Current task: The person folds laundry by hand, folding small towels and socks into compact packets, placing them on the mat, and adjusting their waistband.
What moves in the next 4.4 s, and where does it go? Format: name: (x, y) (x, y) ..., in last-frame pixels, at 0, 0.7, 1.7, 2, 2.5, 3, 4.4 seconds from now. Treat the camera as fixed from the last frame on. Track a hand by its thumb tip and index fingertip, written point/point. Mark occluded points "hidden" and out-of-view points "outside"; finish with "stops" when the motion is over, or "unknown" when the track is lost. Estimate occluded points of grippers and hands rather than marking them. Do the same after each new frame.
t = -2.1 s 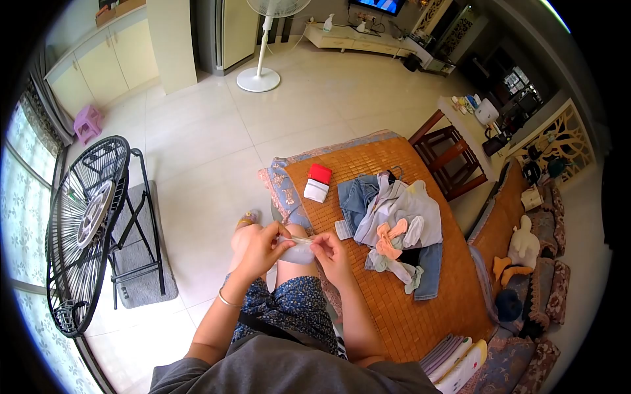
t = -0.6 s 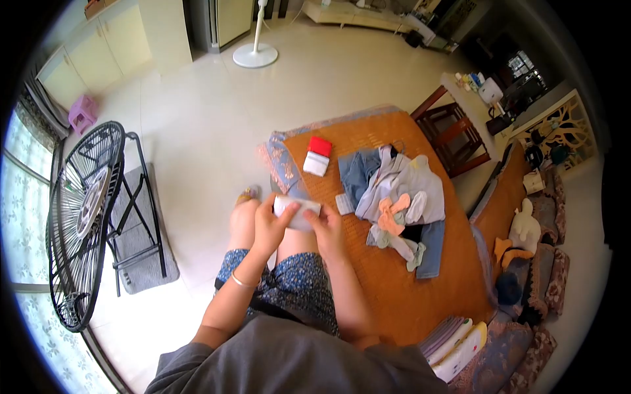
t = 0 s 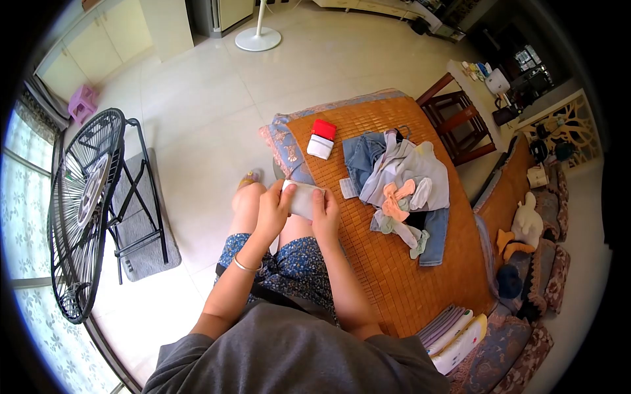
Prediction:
folded plain white socks: (302, 199) (299, 191) (302, 201) (309, 194) (344, 162) (326, 126) (326, 128)
left hand: (293, 182)/(288, 193) (288, 191)/(296, 187) (298, 188)/(295, 194) (299, 190)/(301, 192) (297, 193)/(301, 191) (314, 222)/(320, 217) (319, 227)/(325, 227)
right hand: (316, 191)/(310, 196) (318, 206)/(317, 195) (313, 194)/(312, 192) (320, 191)/(319, 192) (353, 166)/(351, 166) (333, 126)/(333, 130) (414, 242)/(418, 235)

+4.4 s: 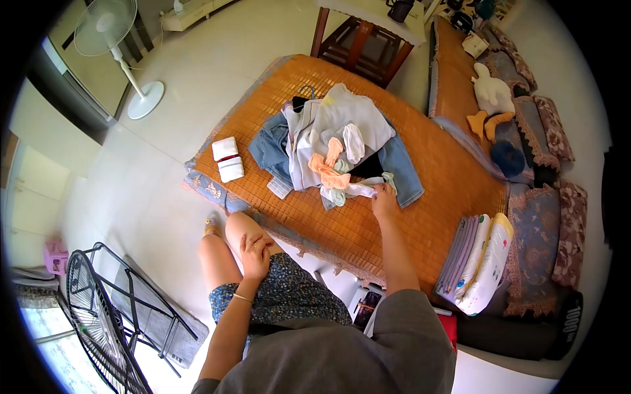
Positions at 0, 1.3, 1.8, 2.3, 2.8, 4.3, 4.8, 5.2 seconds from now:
white sock with pink pattern: (363, 190) (212, 242) (198, 245) (199, 239) (198, 235) (207, 245) (208, 243) (204, 231)
left hand: (266, 247)/(271, 244) (190, 240)/(191, 231) (182, 243)/(184, 241) (187, 240)/(189, 239) (176, 237)/(179, 238) (179, 235)/(181, 238) (183, 249)/(184, 247) (185, 238)/(194, 238)
right hand: (377, 194)/(376, 184) (203, 236)/(197, 226) (196, 243)/(195, 237) (196, 241)/(196, 234) (202, 219)/(202, 218) (207, 219)/(208, 218) (201, 225)/(201, 227) (203, 223)/(207, 228)

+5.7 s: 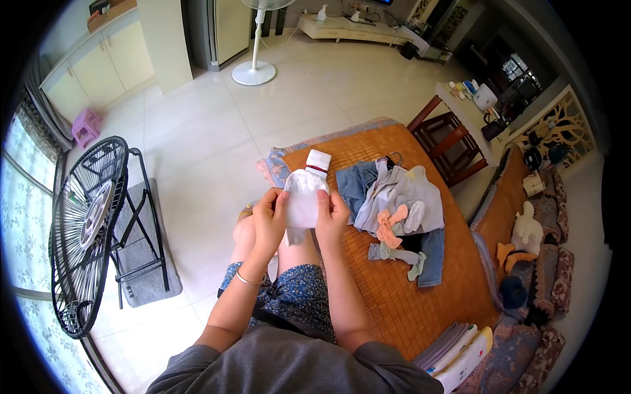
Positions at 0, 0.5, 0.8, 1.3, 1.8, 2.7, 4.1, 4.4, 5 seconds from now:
white sock with pink pattern: (304, 201) (302, 204) (299, 213) (298, 222) (300, 192) (298, 202) (298, 211) stops
left hand: (285, 193)/(287, 197) (288, 198)/(291, 201) (288, 200)/(290, 201) (282, 201)/(282, 204) (280, 203)/(284, 200) (279, 182)/(292, 181) (286, 189)/(292, 193) (288, 187)/(295, 191) (286, 191)/(290, 194)
right hand: (324, 190)/(321, 200) (337, 191)/(321, 198) (318, 200)/(313, 208) (328, 202)/(324, 203) (299, 203)/(305, 202) (314, 189)/(312, 191) (318, 192)/(315, 194) (311, 193)/(308, 196) (308, 194)/(306, 196)

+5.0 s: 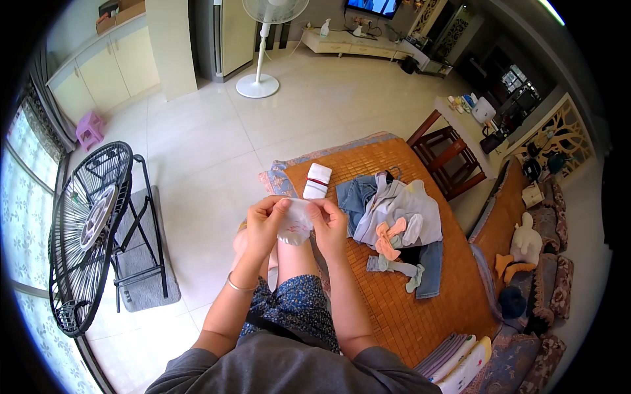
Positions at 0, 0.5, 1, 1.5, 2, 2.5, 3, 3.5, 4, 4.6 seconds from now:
white sock with pink pattern: (296, 221) (298, 222) (301, 220) (303, 217) (303, 208) (308, 216) (305, 233) (306, 246) (304, 235) (303, 232)
left hand: (289, 201)/(292, 205) (277, 197)/(286, 197) (286, 206)/(296, 212) (287, 197)/(295, 201) (291, 203)/(294, 212) (299, 215)/(301, 213) (302, 235)/(301, 229) (295, 233)/(299, 234) (298, 229)/(301, 223) (289, 223)/(291, 219)
right hand: (309, 204)/(307, 207) (323, 201)/(321, 205) (321, 204)/(315, 207) (323, 199)/(318, 212) (326, 202)/(313, 212) (329, 198)/(321, 204) (316, 217)/(312, 223) (319, 230)/(314, 236) (319, 214)/(315, 223) (321, 217)/(318, 220)

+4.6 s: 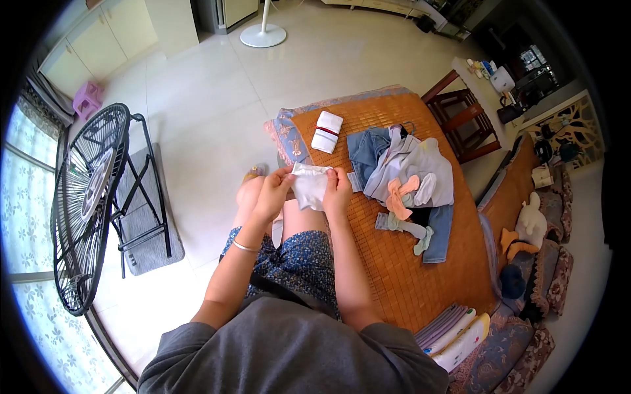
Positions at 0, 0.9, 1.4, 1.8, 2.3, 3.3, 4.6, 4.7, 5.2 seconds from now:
white sock with pink pattern: (311, 185) (314, 185) (312, 183) (306, 185) (304, 199) (309, 213) stops
left hand: (296, 175)/(298, 170) (303, 190)/(303, 191) (304, 196)/(308, 189) (296, 174)/(300, 173) (297, 204)/(295, 195) (305, 228)/(311, 209) (306, 219)/(305, 215) (308, 217)/(307, 215) (310, 213)/(303, 215)
right hand: (331, 169)/(328, 172) (334, 164)/(331, 168) (331, 163)/(327, 167) (321, 166)/(318, 170) (316, 202)/(318, 201) (322, 225)/(325, 225) (314, 219)/(316, 217) (314, 218)/(316, 217) (313, 213)/(317, 216)

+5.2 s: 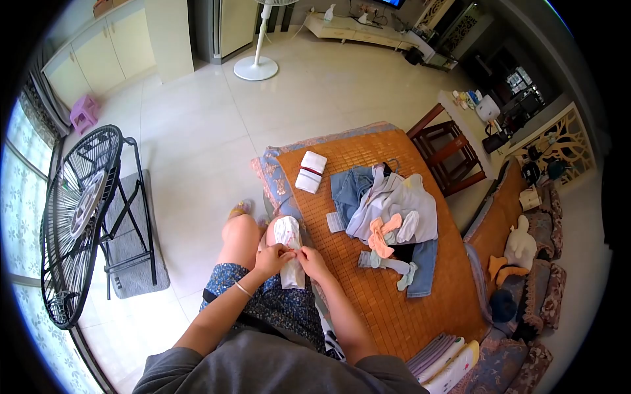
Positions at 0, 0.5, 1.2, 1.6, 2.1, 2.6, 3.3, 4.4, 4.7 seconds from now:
left hand: (291, 252)/(286, 254) (274, 247)/(273, 249) (281, 255)/(278, 255) (276, 257)/(274, 255) (280, 258)/(276, 253) (283, 257)/(278, 257) (281, 256)/(281, 256) (284, 252)/(278, 259) (283, 258)/(278, 252)
right hand: (295, 253)/(299, 255) (309, 249)/(308, 255) (297, 256)/(304, 257) (282, 257)/(287, 252) (283, 255)/(284, 253) (285, 255)/(287, 253) (286, 254)/(289, 252) (294, 250)/(302, 258) (300, 254)/(306, 262)

